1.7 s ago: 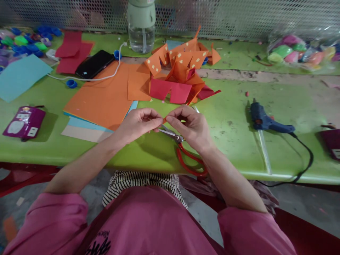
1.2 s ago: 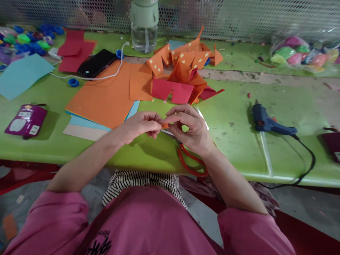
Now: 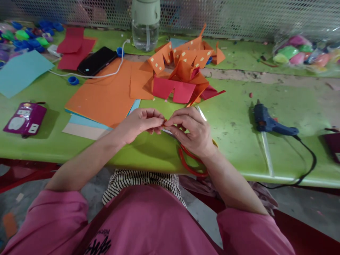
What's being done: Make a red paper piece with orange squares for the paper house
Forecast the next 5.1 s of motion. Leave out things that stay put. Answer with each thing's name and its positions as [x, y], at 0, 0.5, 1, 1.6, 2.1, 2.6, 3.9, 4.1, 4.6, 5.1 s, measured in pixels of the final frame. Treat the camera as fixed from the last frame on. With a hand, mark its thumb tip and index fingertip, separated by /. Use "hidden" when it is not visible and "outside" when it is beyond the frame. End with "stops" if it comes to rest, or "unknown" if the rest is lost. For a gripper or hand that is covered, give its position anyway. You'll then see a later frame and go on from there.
small orange paper square: [164, 123] [167, 120] [168, 119] [166, 121] [166, 123] [167, 124] [165, 126] [166, 126] [168, 117] [169, 121]
right hand: [167, 126]/[165, 125] [166, 123]/[170, 122] [168, 121]/[172, 122] [168, 123]/[170, 123] [167, 123]/[170, 123] [168, 122]/[170, 123] [169, 125]/[169, 127] [168, 125]/[168, 126] [171, 118]/[169, 120] [170, 122]/[170, 124]

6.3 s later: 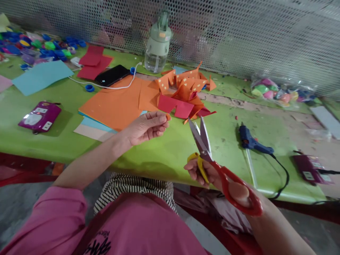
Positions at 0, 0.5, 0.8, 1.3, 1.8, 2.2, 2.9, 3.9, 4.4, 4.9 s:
small orange paper square: [168, 117] [169, 123] [169, 126] [168, 121] [169, 122] [172, 123] [169, 116] [169, 116] [169, 121] [174, 129]
scissors with red and yellow handles: hidden hidden hidden [190, 158] [190, 158] [192, 156] [202, 149] [188, 154] [189, 158] [191, 160]
left hand: [169, 118]/[165, 119] [169, 123]/[167, 122] [168, 124]/[166, 122] [167, 117]/[166, 121] [169, 119]/[166, 121] [174, 120]/[170, 123] [170, 114]/[166, 117] [169, 115]/[166, 118] [169, 121]/[168, 121] [173, 128]/[172, 129]

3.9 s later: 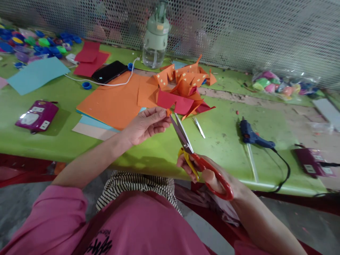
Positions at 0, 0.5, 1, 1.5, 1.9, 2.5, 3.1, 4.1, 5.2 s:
small orange paper square: [168, 112] [169, 117] [174, 125] [170, 116] [177, 135] [177, 132] [175, 129] [175, 125] [167, 110]
scissors with red and yellow handles: [189, 150] [190, 154] [191, 156] [199, 146] [204, 123] [196, 121] [205, 123] [209, 118] [185, 130]
left hand: [169, 111]/[166, 114] [169, 117]/[168, 117] [173, 124]/[172, 125] [171, 115]/[167, 119] [175, 134]/[173, 135] [178, 135]/[174, 133] [171, 132]/[170, 131] [176, 128]/[173, 125] [169, 113]/[166, 114]
right hand: [211, 175]/[180, 168] [213, 185]/[181, 173] [211, 187]/[183, 173] [194, 165]/[186, 160] [176, 139]/[186, 135] [175, 132]/[186, 131] [175, 132]/[187, 133] [176, 127]/[186, 129] [171, 140]/[187, 134]

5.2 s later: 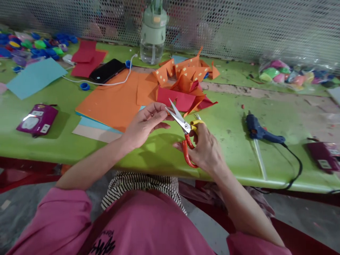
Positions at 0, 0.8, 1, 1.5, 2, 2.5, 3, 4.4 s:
small orange paper square: [166, 108] [162, 107] [162, 107] [163, 107] [170, 114] [176, 125] [177, 126] [176, 131]
scissors with red and yellow handles: [187, 128] [181, 129] [181, 129] [181, 129] [206, 125] [204, 121] [214, 122] [204, 131]
left hand: [168, 111]/[166, 112] [168, 110]/[164, 112] [168, 111]/[164, 112] [168, 112]/[165, 113] [171, 112]/[166, 114] [177, 125]/[173, 125] [180, 130]/[174, 126] [176, 132]/[174, 129]
right hand: [172, 139]/[189, 132] [171, 138]/[186, 138] [171, 138]/[187, 139] [172, 137]/[188, 141] [181, 135]/[194, 135] [174, 130]/[189, 128] [177, 127]/[193, 129] [176, 135]/[188, 136]

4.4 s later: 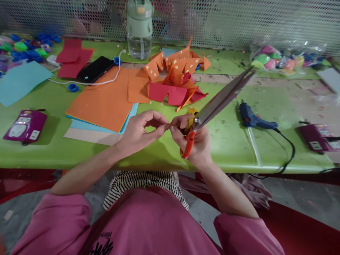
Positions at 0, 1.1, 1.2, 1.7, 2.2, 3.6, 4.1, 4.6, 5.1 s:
small orange paper square: [169, 125] [173, 127] [172, 128] [167, 125] [162, 124] [168, 122] [155, 115] [155, 112] [153, 111]
scissors with red and yellow handles: [196, 123] [217, 140] [215, 141] [197, 129] [192, 130] [196, 128] [180, 123] [212, 115] [215, 116]
left hand: [168, 127]/[166, 124] [172, 130]/[170, 126] [172, 130]/[169, 127] [167, 125]/[162, 113] [166, 127]/[159, 99] [165, 123]/[160, 101] [155, 113]/[155, 111] stops
right hand: [168, 129]/[181, 129] [172, 127]/[188, 134] [172, 129]/[187, 134] [187, 140]/[203, 130] [185, 138]/[199, 132] [187, 135]/[205, 138] [188, 130]/[188, 122] [214, 126]/[220, 121] [219, 122]/[227, 119]

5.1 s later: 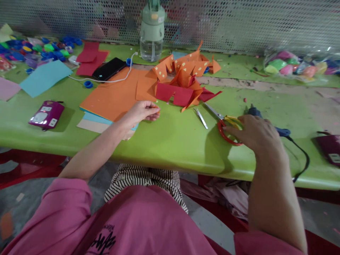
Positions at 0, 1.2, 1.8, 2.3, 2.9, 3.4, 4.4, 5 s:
small orange paper square: [159, 110] hidden hidden [149, 99] [151, 96] hidden hidden hidden
notched red paper piece: [174, 94] [182, 97] [188, 101] [188, 102] [187, 103] [176, 109] [173, 131] [171, 127]
small orange paper sheet: [146, 86] [150, 87] [164, 103] stops
blue hot glue gun: [258, 115] [258, 115] [258, 115] [258, 115] [258, 115] [258, 115] [263, 124] [252, 139]
left hand: [159, 110]/[159, 110] [146, 88]/[148, 89] [152, 99]/[154, 99] [147, 100]/[151, 101] [150, 96]/[152, 96] [164, 108]/[166, 102] [158, 123]/[157, 119] [156, 115]/[154, 117]
right hand: [225, 124]/[234, 122] [190, 95]/[186, 96] [193, 100]/[190, 99] [194, 100]/[190, 99] [191, 100]/[188, 99] [184, 101]/[181, 102] [265, 134]/[262, 120] [239, 141]/[229, 139]

